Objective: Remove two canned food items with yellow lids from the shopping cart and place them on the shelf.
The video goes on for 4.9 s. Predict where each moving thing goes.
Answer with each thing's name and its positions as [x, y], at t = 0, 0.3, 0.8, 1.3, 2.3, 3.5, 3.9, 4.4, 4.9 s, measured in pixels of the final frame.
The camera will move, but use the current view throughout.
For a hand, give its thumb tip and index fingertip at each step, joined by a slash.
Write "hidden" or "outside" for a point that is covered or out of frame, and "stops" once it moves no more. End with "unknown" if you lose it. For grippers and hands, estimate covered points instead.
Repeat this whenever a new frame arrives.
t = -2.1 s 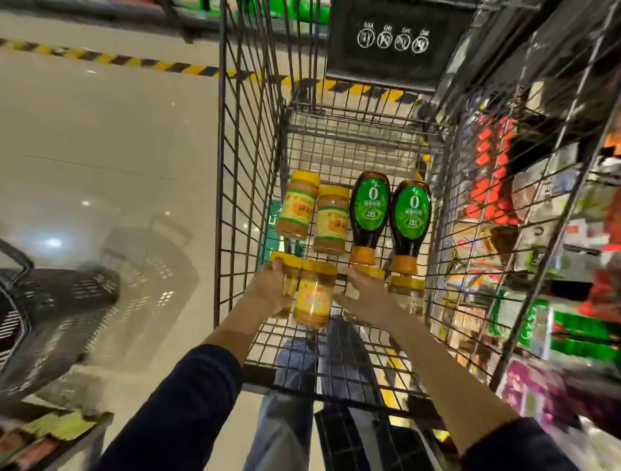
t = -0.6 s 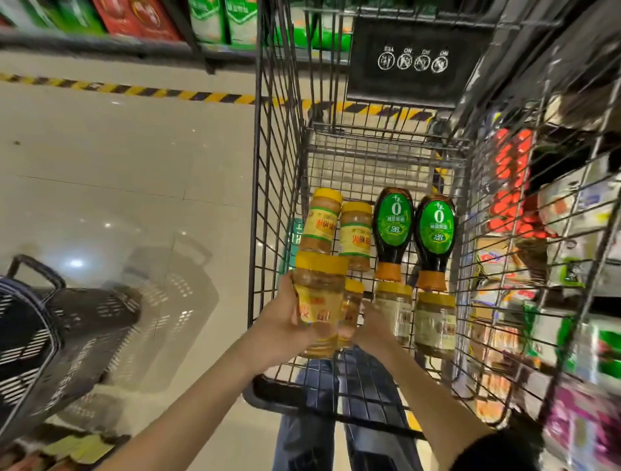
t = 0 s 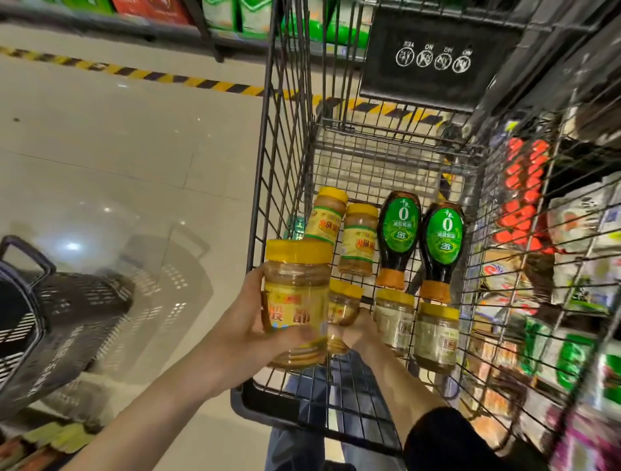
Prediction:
yellow-lidded jar with yellow label: [297, 303] [295, 298] [313, 227] hidden hidden hidden hidden hidden hidden
yellow-lidded jar with yellow label: [341, 315] [346, 312] [432, 222] hidden hidden hidden hidden hidden hidden
left hand: [328, 332]/[300, 264] [318, 327]/[300, 261] [395, 340]/[295, 154] unknown
right hand: [316, 330]/[334, 319] [322, 329]/[341, 313] [398, 261]/[417, 220] unknown

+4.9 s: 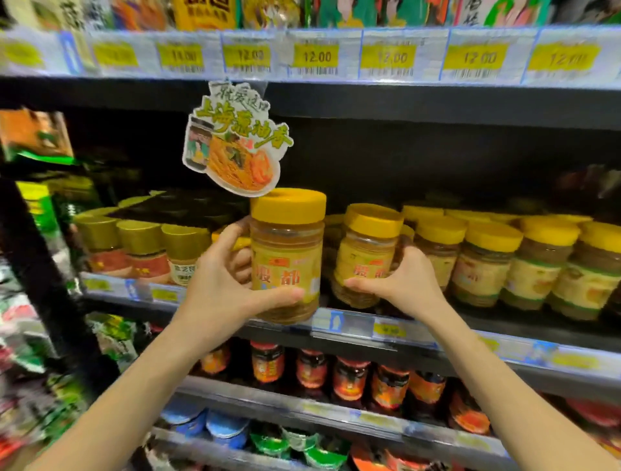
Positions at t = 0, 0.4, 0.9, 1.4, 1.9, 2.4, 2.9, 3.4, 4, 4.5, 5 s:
yellow-lidded jar with yellow label: [286, 254] [270, 265] [268, 271] [311, 268] [411, 268] [435, 246] [420, 255] [400, 272] stops
yellow-lidded jar with yellow label: [366, 255] [349, 266] stops
left hand: [310, 297]/[274, 216] [294, 310]/[249, 222] [288, 321]/[247, 229] [331, 314]/[289, 227] [429, 309]/[391, 226] [452, 291]/[406, 208] [353, 334]/[345, 299] [349, 339]/[341, 303] [348, 341]/[343, 298] [348, 349]/[343, 298] [204, 434]/[201, 372]
right hand: [343, 283]/[371, 252] [327, 295]/[352, 260] [323, 301]/[349, 273] [334, 291]/[360, 270] [426, 238]/[410, 199] [444, 220]/[428, 190] [410, 236]/[417, 200] [394, 263]/[406, 222] [396, 265]/[399, 223] [396, 270]/[407, 224] [291, 367]/[278, 302]

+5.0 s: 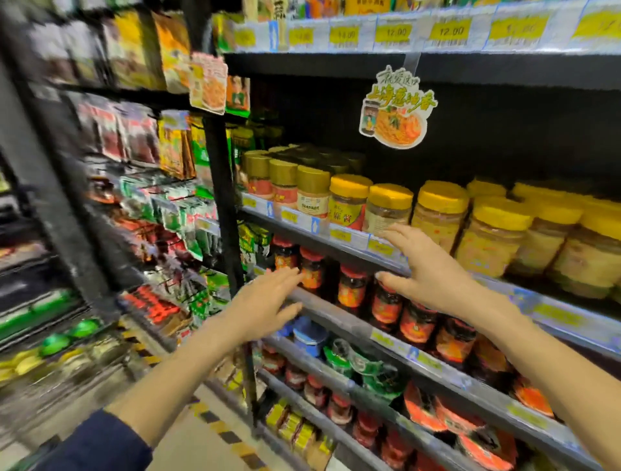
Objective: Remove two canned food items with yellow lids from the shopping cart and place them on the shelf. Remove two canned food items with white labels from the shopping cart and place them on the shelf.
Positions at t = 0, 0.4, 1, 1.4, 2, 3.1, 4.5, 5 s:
yellow-lidded jar with white label: hidden hidden [66, 365] [66, 365] [66, 365] [66, 367] [6, 354] outside
yellow-lidded jar with white label: hidden hidden [95, 348] [95, 348] [95, 348] [94, 346] [86, 355] [44, 299]
left hand: [306, 301]/[309, 266] [88, 349]/[95, 313] outside outside [13, 351]/[8, 353] [78, 360]/[64, 377] [18, 354]/[2, 354] outside
right hand: [374, 272]/[374, 228] [206, 297]/[195, 261] outside [9, 316]/[13, 296] [64, 317]/[66, 312] [88, 344]/[86, 342] [64, 358]/[88, 348] [36, 305]/[44, 288]

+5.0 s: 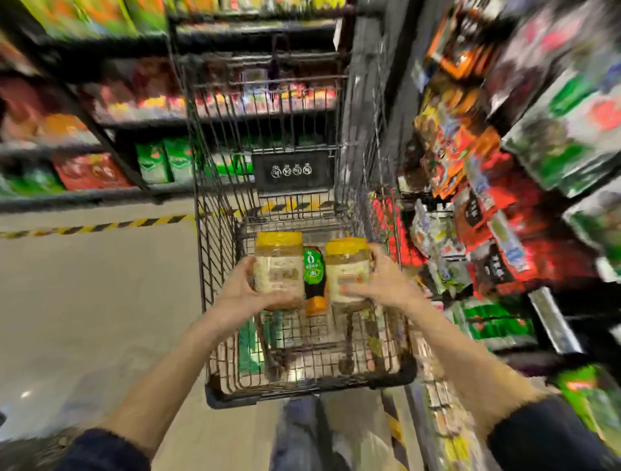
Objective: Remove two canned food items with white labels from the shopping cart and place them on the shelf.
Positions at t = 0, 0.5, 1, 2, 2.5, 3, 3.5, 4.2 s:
yellow-lidded jar with white label: [279, 270] [325, 137] hidden hidden hidden hidden hidden hidden
yellow-lidded jar with white label: [348, 274] [501, 144] hidden hidden hidden hidden hidden hidden
left hand: [295, 296]/[263, 254] [349, 220]/[305, 101] unknown
right hand: [341, 292]/[357, 255] [476, 203]/[548, 73] unknown

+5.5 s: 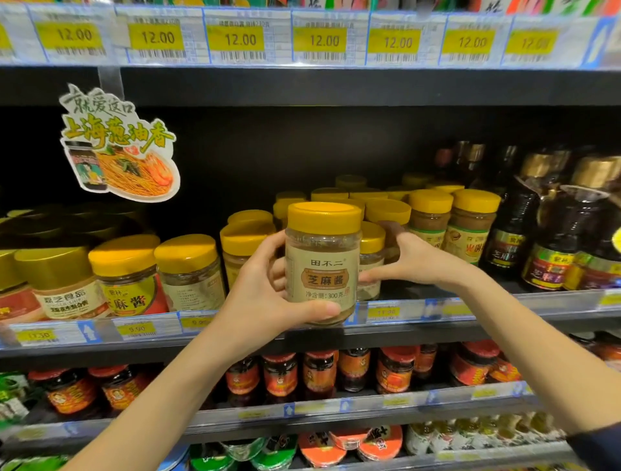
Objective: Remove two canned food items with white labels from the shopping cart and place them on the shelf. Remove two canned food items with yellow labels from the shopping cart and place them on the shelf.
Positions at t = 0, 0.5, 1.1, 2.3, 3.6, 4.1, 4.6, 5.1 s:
yellow-lidded jar with white label: [323, 262] [418, 253] [442, 237] [418, 263] [408, 263] [408, 263] hidden hidden
yellow-lidded jar with white label: [369, 262] [355, 253] [355, 253] [355, 253] [355, 253] [355, 253] hidden hidden
left hand: [337, 315]/[306, 229] [439, 299]/[396, 221] [464, 277]/[420, 202] [336, 336]/[319, 306] [275, 422]/[267, 351] outside unknown
right hand: [356, 273]/[360, 220] [421, 229]/[399, 192] [452, 220]/[428, 188] [423, 259]/[398, 218] [412, 295]/[433, 233] outside/[282, 390] outside outside

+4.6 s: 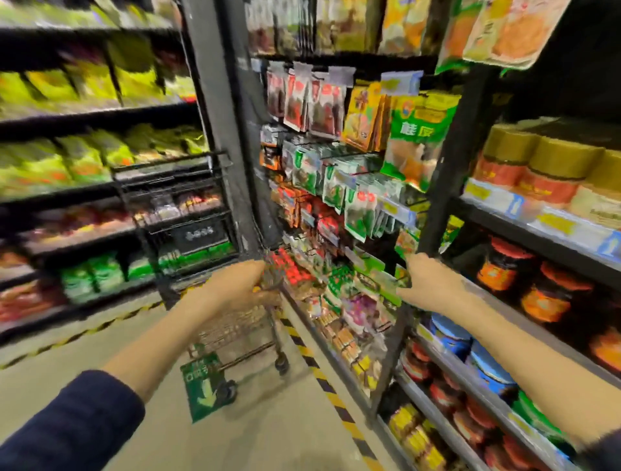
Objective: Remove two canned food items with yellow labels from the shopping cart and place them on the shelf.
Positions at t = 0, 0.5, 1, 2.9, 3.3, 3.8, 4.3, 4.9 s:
yellow-lidded jar with green-edged yellow label: [189, 299] [189, 299] [189, 299] [190, 305] [179, 277] [173, 270] [175, 270] [168, 252]
yellow-lidded jar with green-edged yellow label: [209, 296] [209, 296] [209, 296] [209, 296] [209, 296] [209, 301] [206, 305] [199, 276]
left hand: [273, 293]/[263, 271] [192, 272]/[180, 259] [163, 258]/[154, 250] [198, 299]/[187, 307] [189, 271]/[178, 271] [181, 261]/[173, 264] [183, 261]/[174, 265] [179, 247]/[164, 247]
right hand: [387, 282]/[402, 258] [270, 246]/[271, 232] [216, 246]/[220, 239] [213, 284]/[218, 286] [211, 290]/[218, 290] [204, 300]/[208, 303] [196, 309]/[205, 310] [191, 276]/[198, 278]

